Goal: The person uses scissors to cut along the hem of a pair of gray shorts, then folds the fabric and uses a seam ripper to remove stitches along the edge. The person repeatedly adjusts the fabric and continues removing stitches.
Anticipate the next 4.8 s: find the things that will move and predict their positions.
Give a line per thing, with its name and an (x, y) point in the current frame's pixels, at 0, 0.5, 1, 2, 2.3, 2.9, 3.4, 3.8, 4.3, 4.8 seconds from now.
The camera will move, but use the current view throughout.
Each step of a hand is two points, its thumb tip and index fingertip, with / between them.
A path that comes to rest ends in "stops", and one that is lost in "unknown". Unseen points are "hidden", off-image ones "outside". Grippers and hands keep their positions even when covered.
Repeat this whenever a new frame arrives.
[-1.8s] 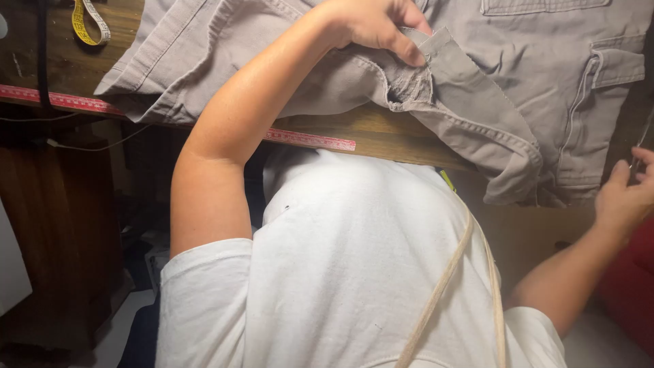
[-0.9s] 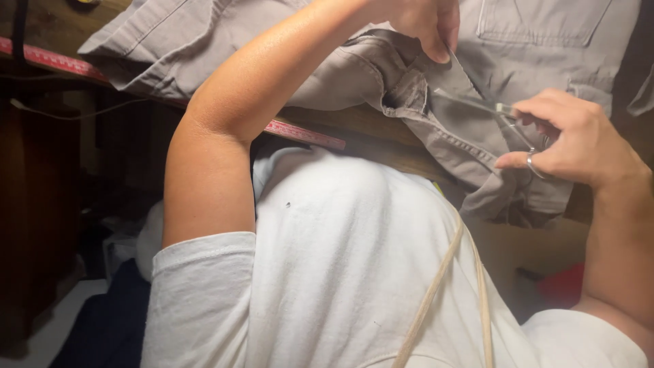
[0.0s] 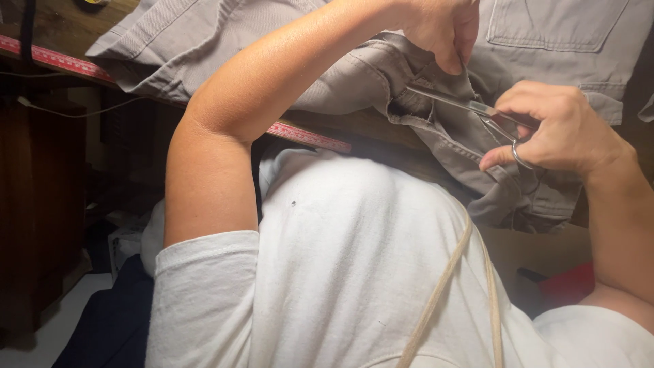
gray cargo shorts: (434, 107) (434, 105) (428, 84) (412, 64) (405, 68) (418, 84) (423, 80) (419, 70) (420, 65) (414, 60)
metal scissors: (478, 109) (482, 110) (473, 111) (454, 86) (447, 87) (450, 87) (451, 82) (452, 80) (458, 82) (498, 109)
left hand: (454, 74)/(460, 66) (462, 74)/(467, 66) (368, 72)/(374, 53) (381, 49)/(382, 44) (385, 50)/(385, 20) (407, 45)/(393, 54) (399, 68)/(401, 55) (410, 54)/outside (408, 53)/(394, 50) (394, 62)/(387, 50)
right hand: (484, 168)/(494, 121) (482, 166)/(512, 135) (477, 163)/(484, 126) (459, 143)/(489, 121) (455, 144)/(489, 111) (459, 139)/(467, 122) (465, 134)/(469, 123) (470, 136)/(461, 126) (466, 134)/(464, 121) (519, 156)/(496, 125)

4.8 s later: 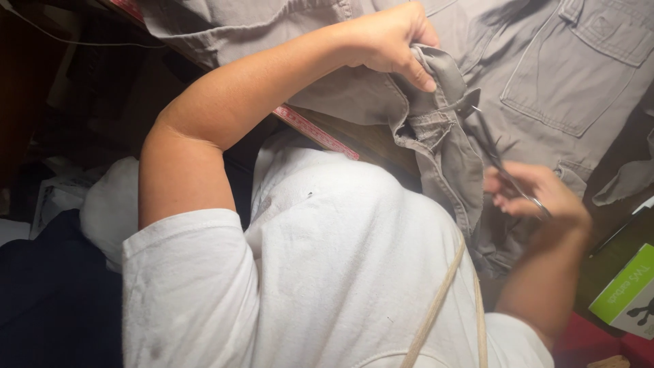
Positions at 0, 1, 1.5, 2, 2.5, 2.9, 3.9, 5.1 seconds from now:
gray cargo shorts: (448, 97) (432, 94) (435, 100) (430, 105) (432, 109) (437, 105) (426, 113) (426, 96)
metal scissors: (499, 162) (490, 78) (496, 61) (490, 54) (483, 59) (547, 194) (448, 140) (451, 120)
left hand: (432, 92)/(428, 81) (401, 33)/(419, 19) (434, 78)/(432, 66) (424, 90)/(433, 70) (427, 95)/(414, 68) (424, 89)/(417, 86) (417, 95)/(425, 48) (385, 8)/(368, 8)
right hand: (508, 206)/(491, 175) (441, 104)/(473, 90) (446, 93)/(477, 78) (442, 88)/(473, 76) (435, 89)/(469, 73) (519, 222)/(522, 166) (433, 194)/(458, 161) (438, 174)/(450, 145)

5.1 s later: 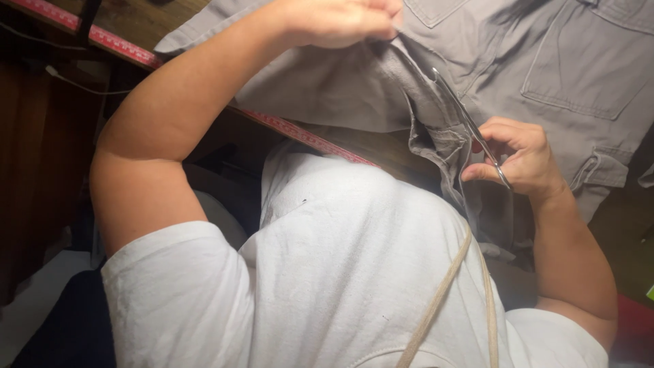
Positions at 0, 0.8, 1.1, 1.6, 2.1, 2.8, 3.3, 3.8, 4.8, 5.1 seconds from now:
gray cargo shorts: (441, 107) (433, 102) (434, 95) (405, 102) (408, 105) (422, 113) (430, 109) (433, 121) (423, 100) (426, 86)
metal scissors: (470, 125) (480, 136) (579, 107) (448, 65) (445, 84) (480, 99) (503, 93) (510, 90) (538, 64) (527, 48)
left hand: (390, 31)/(374, 33) (412, 27)/(378, 33) (406, 40)/(399, 28) (361, 90)/(366, 57) (346, 67)/(358, 55) (399, 118)/(377, 89) (404, 129)/(403, 91) (424, 107)/(419, 93) (353, 81)/(358, 71) (375, 59)/(380, 69)
right hand: (462, 179)/(472, 149) (488, 187)/(482, 164) (492, 136)/(533, 110) (402, 124)/(436, 89) (410, 134)/(436, 102) (428, 135)/(460, 124) (435, 129)/(474, 115) (439, 126)/(480, 115) (453, 104)/(499, 94) (453, 108)/(490, 89)

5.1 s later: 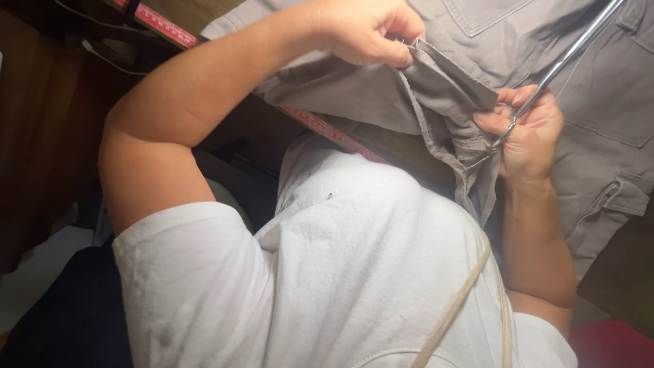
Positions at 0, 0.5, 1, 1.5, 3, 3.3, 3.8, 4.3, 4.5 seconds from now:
gray cargo shorts: (455, 94) (456, 102) (451, 106) (447, 110) (453, 115) (455, 113) (447, 113) stops
metal scissors: (560, 66) (554, 76) (539, 77) (527, 73) (528, 89) (531, 89) (524, 84) (530, 79) (531, 81)
left hand: (409, 63)/(412, 73) (432, 72)/(431, 68) (438, 87)/(433, 74) (439, 85)/(438, 78) (444, 80)/(452, 85) (439, 79)/(442, 63) (436, 102)/(463, 57) (448, 105)/(435, 70) (437, 98)/(446, 77)
right hand: (478, 119)/(518, 104) (473, 122)/(514, 106) (467, 115)/(503, 104) (460, 114)/(497, 97) (464, 114)/(506, 104) (465, 115)/(507, 105) (457, 115)/(500, 101) (458, 111)/(498, 95) (459, 113)/(505, 100)

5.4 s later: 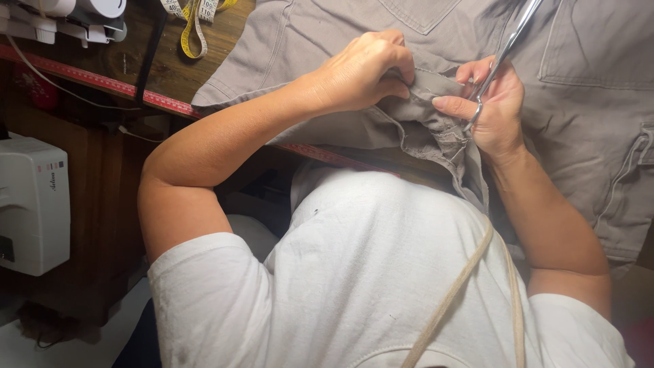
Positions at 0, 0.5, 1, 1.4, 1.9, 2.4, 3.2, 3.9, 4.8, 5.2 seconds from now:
gray cargo shorts: (423, 102) (423, 105) (425, 105) (441, 108) (437, 111) (428, 104) (430, 100) (419, 97) stops
metal scissors: (499, 57) (497, 58) (496, 59) (567, 176) (469, 129) (469, 117) (467, 105) (456, 96) (440, 82) (426, 81)
left hand: (404, 96)/(404, 82) (411, 75)/(412, 72) (426, 89)/(414, 84) (424, 87)/(408, 88) (422, 89)/(401, 89) (417, 85)/(407, 82) (402, 87)/(397, 85) (392, 80)/(386, 85) (375, 74)/(370, 76) (378, 73)/(387, 68)
right hand: (436, 105)/(480, 83) (436, 105)/(476, 83) (439, 99)/(478, 76) (556, 209)/(536, 151) (485, 182)/(471, 138) (476, 179)/(485, 150) (473, 163)/(478, 127) (470, 157)/(471, 121) (453, 137)/(458, 87) (446, 147)/(446, 86)

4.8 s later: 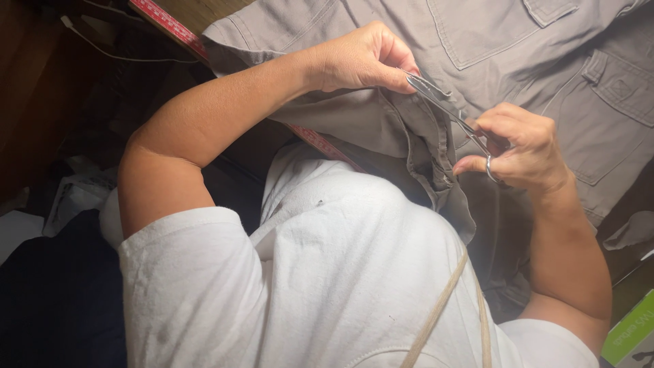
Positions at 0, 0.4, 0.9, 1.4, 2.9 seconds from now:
gray cargo shorts: (441, 125) (442, 125) (442, 120) (438, 127) (463, 178)
metal scissors: (460, 121) (452, 116) (455, 108) (451, 109) (598, 333)
left hand: (416, 91)/(409, 91) (422, 92)/(427, 90) (424, 95)/(434, 91) (422, 105)/(430, 99) (425, 183)/(433, 146)
right hand: (453, 173)/(473, 131) (448, 181)/(467, 127) (452, 168)/(476, 123) (452, 164)/(479, 125) (574, 300)/(601, 314)

